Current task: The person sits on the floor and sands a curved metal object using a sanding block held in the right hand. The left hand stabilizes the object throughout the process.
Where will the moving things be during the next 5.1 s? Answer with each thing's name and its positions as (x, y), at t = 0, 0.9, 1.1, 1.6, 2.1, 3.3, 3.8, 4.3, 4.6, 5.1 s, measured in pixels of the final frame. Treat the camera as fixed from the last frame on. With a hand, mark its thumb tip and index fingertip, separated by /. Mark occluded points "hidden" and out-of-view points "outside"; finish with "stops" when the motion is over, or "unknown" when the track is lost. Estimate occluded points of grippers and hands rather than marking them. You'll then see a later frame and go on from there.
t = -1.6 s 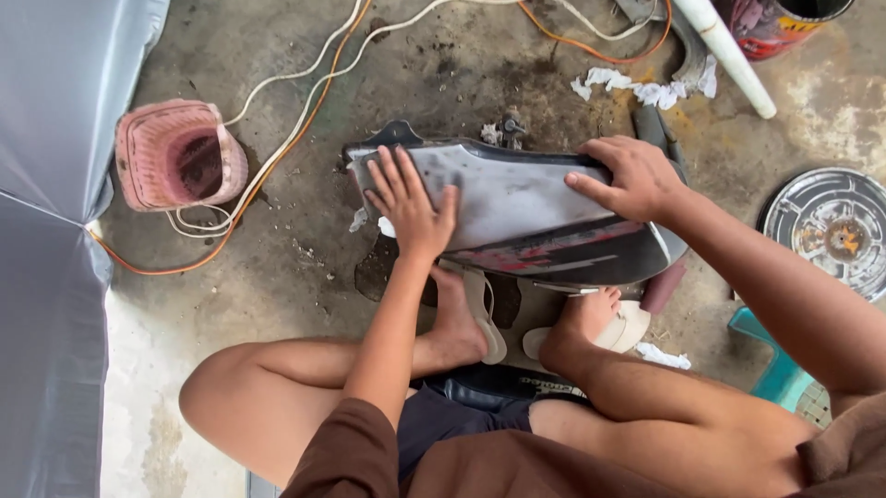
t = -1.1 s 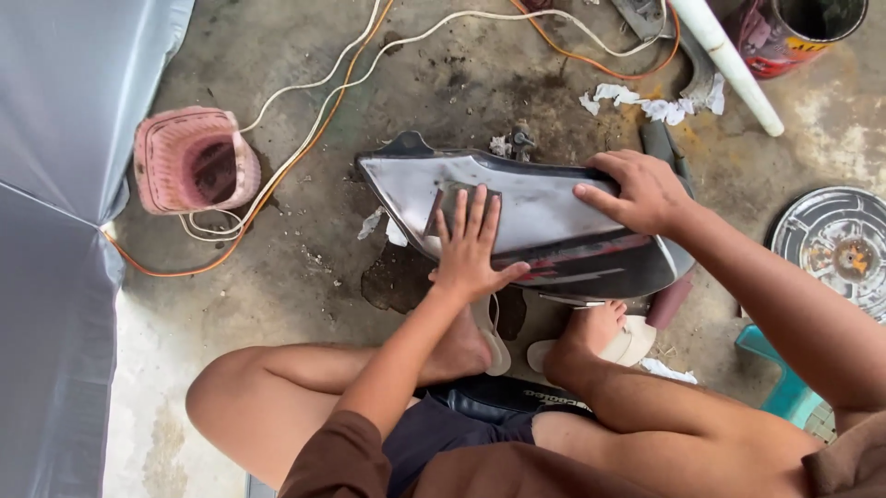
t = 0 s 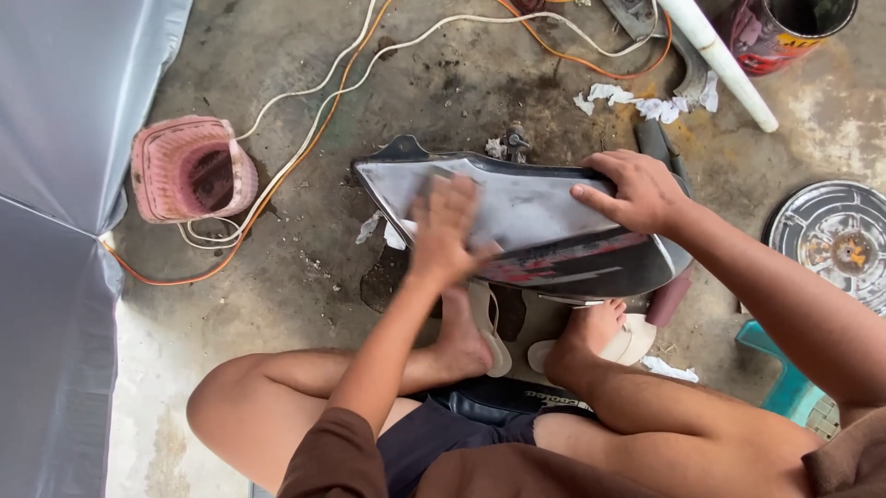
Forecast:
dark sandpaper piece: (443, 198) (467, 219) (412, 200) (426, 206) (443, 224) (418, 201) (443, 212) (458, 221) (377, 186) (398, 191)
left hand: (505, 252)/(480, 186) (528, 286)/(507, 214) (480, 224)/(431, 175) (489, 246)/(460, 189) (512, 279)/(475, 208) (485, 236)/(440, 181) (517, 260)/(468, 191) (528, 269)/(483, 203) (447, 200)/(397, 158) (472, 207)/(411, 163)

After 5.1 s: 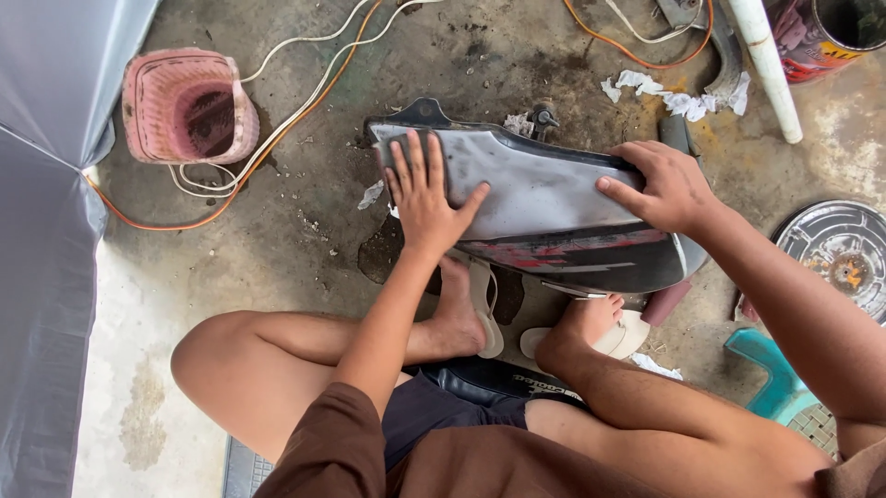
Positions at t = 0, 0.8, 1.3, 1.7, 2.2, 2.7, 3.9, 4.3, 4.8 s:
dark sandpaper piece: (414, 163) (437, 178) (419, 164) (468, 184) (460, 161) (459, 169) (408, 178) (421, 179) (428, 172)
left hand: (490, 188)/(431, 134) (489, 205)/(472, 158) (472, 187)/(446, 141) (518, 218)/(506, 169) (513, 199)/(498, 144) (513, 201)/(492, 145) (477, 199)/(426, 154) (479, 208)/(449, 155) (488, 208)/(465, 152)

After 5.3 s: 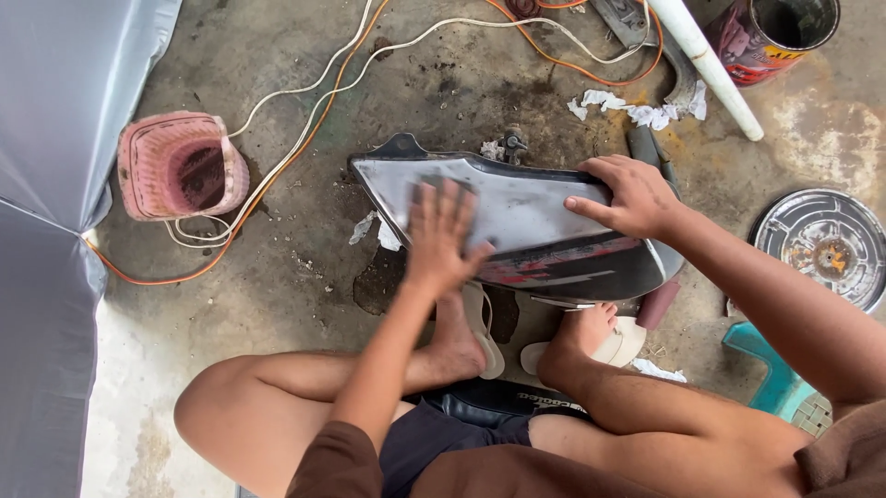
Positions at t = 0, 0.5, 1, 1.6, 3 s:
dark sandpaper piece: (442, 205) (477, 214) (509, 207) (523, 215) (366, 170)
left hand: (496, 245)/(476, 189) (532, 270)/(513, 199) (572, 272)/(548, 194) (579, 287)/(565, 209) (418, 170)/(379, 136)

